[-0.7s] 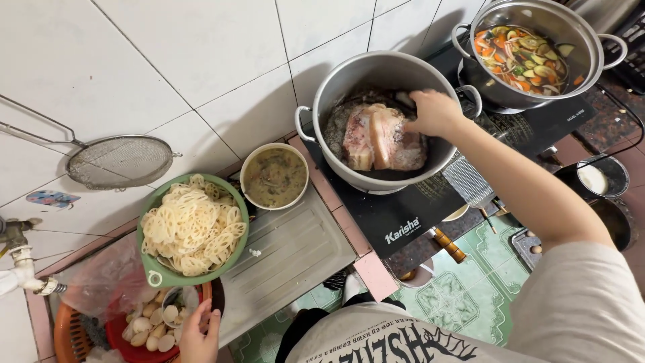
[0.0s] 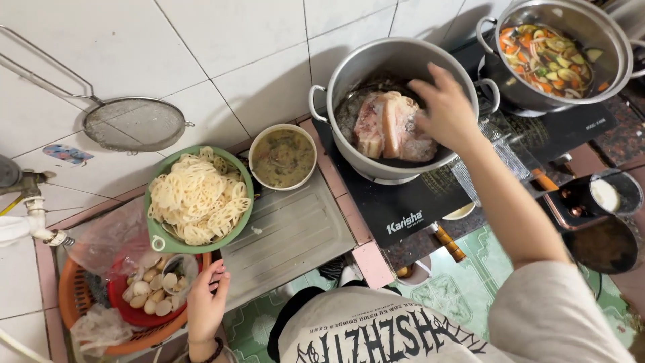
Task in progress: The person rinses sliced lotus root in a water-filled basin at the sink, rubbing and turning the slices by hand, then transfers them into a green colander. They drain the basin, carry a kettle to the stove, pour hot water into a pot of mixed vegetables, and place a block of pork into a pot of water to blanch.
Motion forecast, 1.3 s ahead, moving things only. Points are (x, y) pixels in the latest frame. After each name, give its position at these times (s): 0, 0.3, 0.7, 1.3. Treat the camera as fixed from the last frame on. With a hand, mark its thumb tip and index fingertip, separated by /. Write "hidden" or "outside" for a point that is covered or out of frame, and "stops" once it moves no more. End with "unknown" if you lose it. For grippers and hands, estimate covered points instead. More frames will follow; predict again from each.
left hand: (227, 273)/(221, 262) (226, 272)/(221, 260) (242, 260)/(237, 247) (248, 280)/(234, 252)
right hand: (419, 129)/(408, 92) (419, 123)/(417, 96) (415, 146)/(418, 106) (395, 223)/(402, 188)

